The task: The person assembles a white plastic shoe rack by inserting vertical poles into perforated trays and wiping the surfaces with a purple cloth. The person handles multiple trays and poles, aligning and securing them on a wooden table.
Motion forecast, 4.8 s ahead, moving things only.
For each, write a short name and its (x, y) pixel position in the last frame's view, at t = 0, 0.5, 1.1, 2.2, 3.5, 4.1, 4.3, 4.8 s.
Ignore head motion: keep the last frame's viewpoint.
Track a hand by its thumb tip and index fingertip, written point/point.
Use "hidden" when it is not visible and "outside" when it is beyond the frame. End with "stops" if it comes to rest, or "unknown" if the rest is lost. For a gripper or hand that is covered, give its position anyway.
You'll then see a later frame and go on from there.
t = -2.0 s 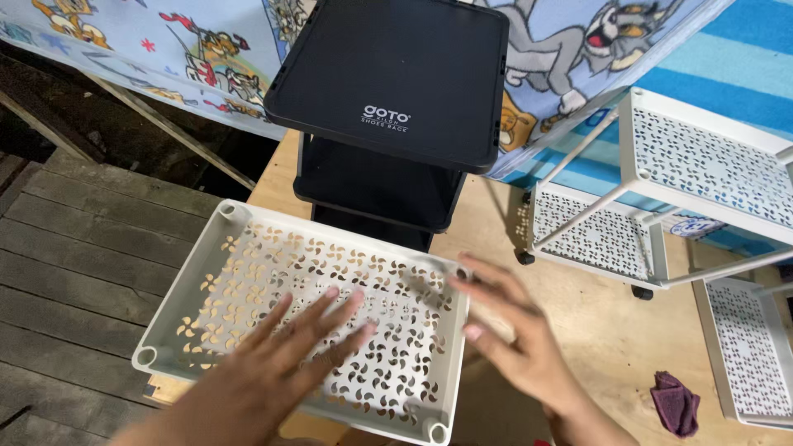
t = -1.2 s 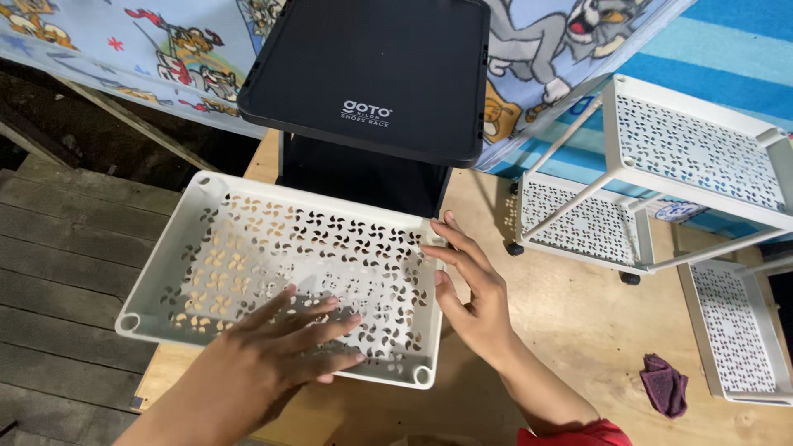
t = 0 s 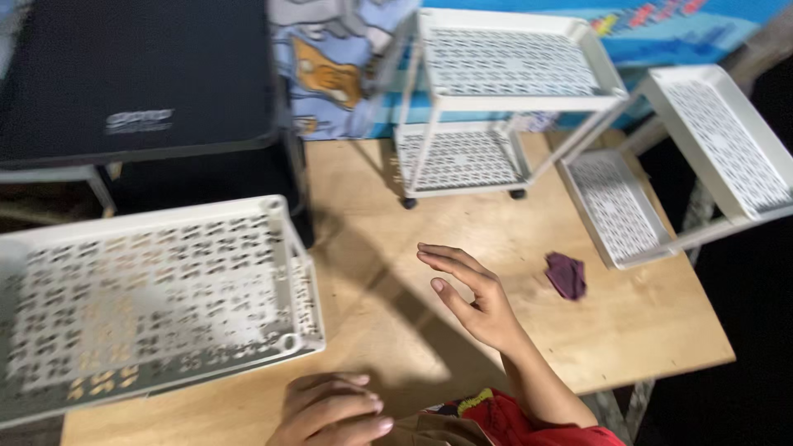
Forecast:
white perforated top tray: (725, 136) (725, 136) (725, 136) (725, 136) (718, 184) (702, 202) (689, 208) (657, 216)
white perforated base tray: (616, 207) (616, 207) (616, 207) (616, 207) (637, 236) (628, 287) (615, 291) (581, 292)
white plastic pole: (603, 125) (603, 125) (603, 125) (603, 125) (595, 162) hidden hidden hidden
left hand: (378, 426)/(379, 422) (473, 371)/(498, 367) (568, 329)/(586, 329) (771, 233)/outside (742, 270)/(754, 255) (683, 274)/(699, 272) (648, 260)/(678, 262) (584, 229)/(611, 201)
right hand: (434, 284)/(421, 257) (525, 302)/(514, 282) (587, 297)/(576, 280) outside outside (787, 268)/(780, 258) (737, 296)/(753, 270) (671, 314)/(680, 289)

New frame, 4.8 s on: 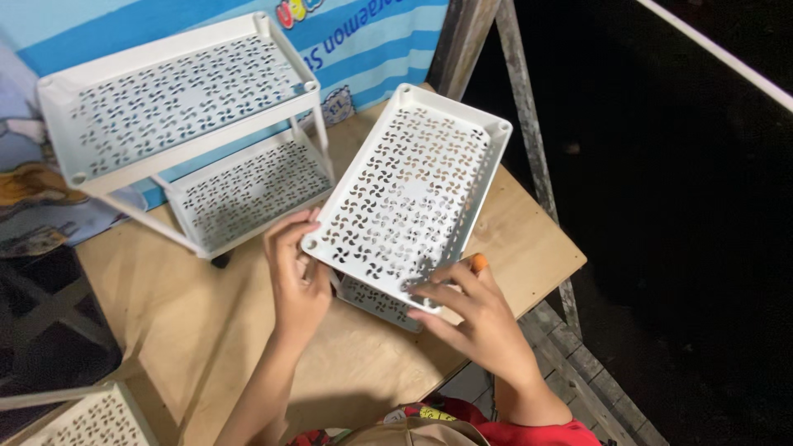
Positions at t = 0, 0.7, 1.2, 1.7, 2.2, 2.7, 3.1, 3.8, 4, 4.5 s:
white perforated top tray: (411, 196) (351, 253) (316, 274) (270, 285) (249, 296) (255, 292) (235, 300) (238, 312) (242, 309) (260, 309)
white perforated base tray: (384, 297) hidden hidden (337, 320) (305, 346) (305, 347) (303, 335) stops
left hand: (321, 257)/(314, 227) (229, 296)/(202, 268) (220, 380)/(205, 344) (169, 434)/(166, 392) (129, 445)/(147, 408) (143, 444)/(154, 437) outside/(61, 412) outside/(101, 414) outside/(112, 396) (91, 407)/(128, 359)
right hand: (414, 320)/(412, 290) (319, 398)/(304, 380) (249, 434)/(223, 422) outside (277, 378)/(259, 353) (279, 380)/(269, 362) (390, 301)/(400, 261) (405, 287)/(384, 253) (375, 236)/(373, 212) (337, 196)/(320, 187)

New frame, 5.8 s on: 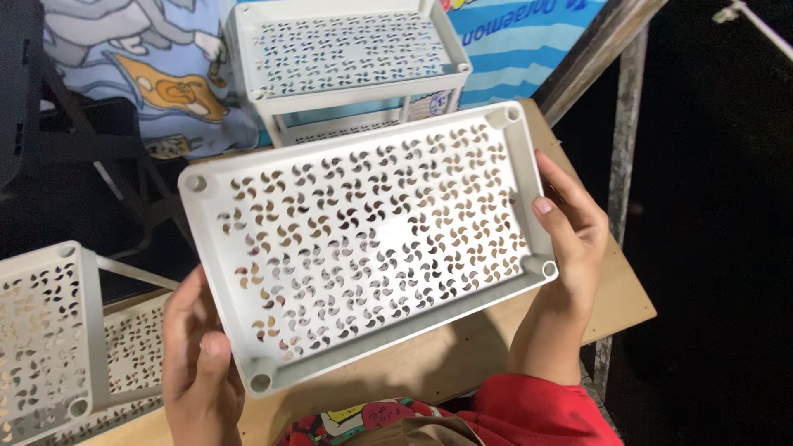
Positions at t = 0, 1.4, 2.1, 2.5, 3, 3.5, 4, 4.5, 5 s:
white perforated top tray: (372, 245) (582, 230) (505, 255) (498, 246) (492, 247) stops
white perforated base tray: (356, 297) (356, 297) (356, 297) (356, 297) (356, 297) (356, 297) (356, 297) (352, 281) (346, 282)
white plastic pole: hidden (471, 281) (471, 281) (471, 281) (471, 281) (471, 281) (471, 281) (455, 284) (449, 284)
left hand: (221, 326)/(208, 269) (570, 341)/(541, 288) (500, 315)/(478, 282) (507, 326)/(475, 277) (505, 326)/(474, 275) (505, 333)/(478, 278) (462, 352)/(462, 320) (404, 323)/(392, 284) (402, 314)/(390, 281)
right hand: (536, 199)/(544, 155) (653, 342)/(703, 343) (576, 284)/(584, 280) (559, 283)/(565, 279) (553, 283)/(559, 279) (545, 281)/(555, 273) (483, 298)/(488, 259) (429, 291)/(422, 288) (417, 284)/(411, 284)

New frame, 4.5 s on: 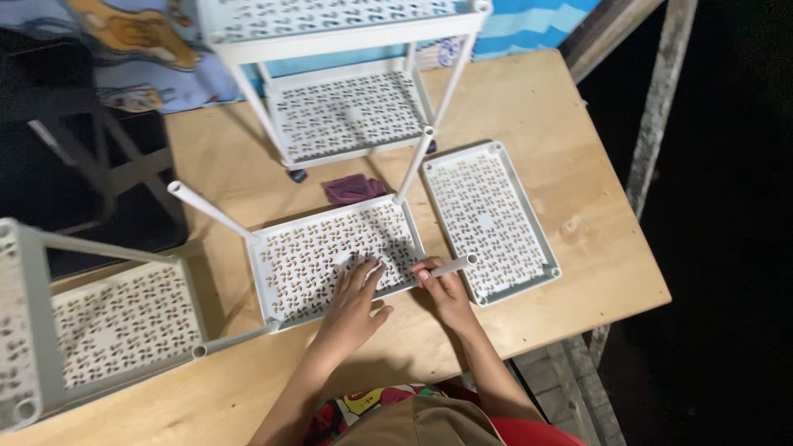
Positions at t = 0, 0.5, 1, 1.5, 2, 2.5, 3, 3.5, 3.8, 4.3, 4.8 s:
white perforated base tray: (338, 260) (332, 262) (326, 270) (322, 274) (324, 276) (323, 275) stops
white plastic pole: (447, 268) (440, 268) (434, 264) (436, 263) (443, 264) (446, 261) (446, 245) (437, 213) (484, 204) (453, 220) (438, 224)
left hand: (391, 308)/(380, 265) (391, 297)/(379, 261) (403, 289)/(375, 246) (404, 291)/(376, 247) (409, 291)/(379, 248) (408, 290)/(379, 247) (408, 289)/(380, 246) (403, 275)/(387, 242) (448, 273)/(456, 258) (442, 268)/(452, 265) (436, 275)/(446, 272)
right hand: (420, 274)/(412, 270) (407, 266)/(401, 265) (406, 257)/(397, 260) (406, 256)/(400, 265) (411, 259)/(402, 269) (413, 261)/(402, 277) (415, 255)/(407, 269) (450, 256)/(434, 253) (480, 250)/(478, 246) (461, 263)/(462, 259) (454, 267)/(459, 259)

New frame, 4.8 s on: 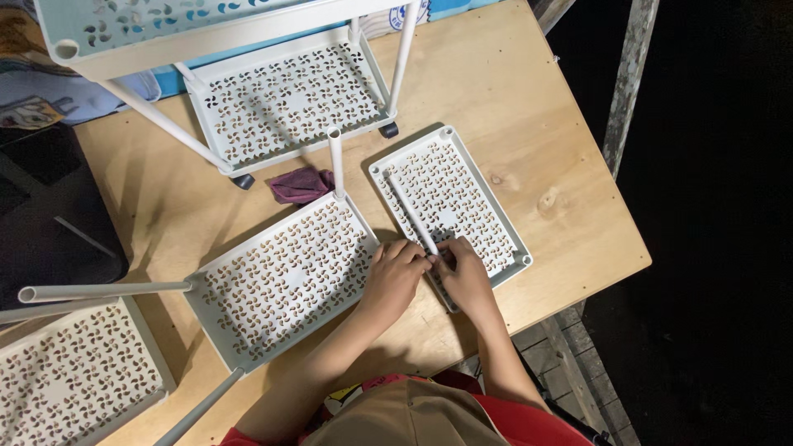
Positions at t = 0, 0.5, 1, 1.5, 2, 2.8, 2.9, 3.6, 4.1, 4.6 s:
white perforated base tray: (289, 281) (289, 281) (291, 281) (292, 289) (295, 290) (299, 295) (299, 296) (301, 294) (303, 292) (300, 287)
white plastic pole: (337, 164) (337, 164) (337, 164) (337, 164) (350, 182) (358, 190) (359, 190) (377, 180) (376, 205) (385, 186)
left hand: (416, 270)/(427, 265) (420, 275)/(422, 262) (338, 290)/(321, 257) (340, 293)/(318, 256) (371, 295)/(341, 247) (372, 307)/(348, 247) (372, 306)/(348, 247) unknown
right hand: (434, 258)/(439, 249) (430, 254)/(435, 233) (385, 270)/(384, 243) (382, 268)/(384, 228) (329, 205)/(333, 183) (344, 186)/(340, 206) (345, 186)/(341, 206) (357, 185)/(352, 206) (353, 202)/(349, 223) (397, 233)/(396, 222)

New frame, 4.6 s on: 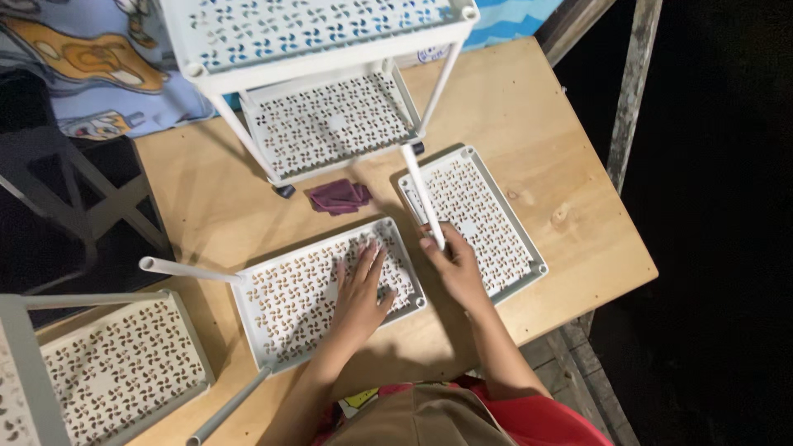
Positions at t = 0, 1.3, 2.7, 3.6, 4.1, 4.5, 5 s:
white plastic pole: (424, 198) (426, 219) hidden hidden hidden hidden hidden
white plastic pole: (229, 406) (229, 406) (229, 406) (263, 381) (265, 374) (264, 376) (287, 348)
left hand: (396, 294)/(382, 249) (428, 275)/(429, 252) (227, 419)/(230, 409) (229, 342)/(216, 317) (245, 339)/(229, 313) (247, 340)/(231, 316) (240, 346)/(220, 316)
right hand: (424, 244)/(423, 234) (438, 265)/(441, 242) (248, 404)/(222, 366) (232, 385)/(244, 386) (232, 371)/(253, 392) (230, 381)/(247, 397) (253, 360)/(260, 381)

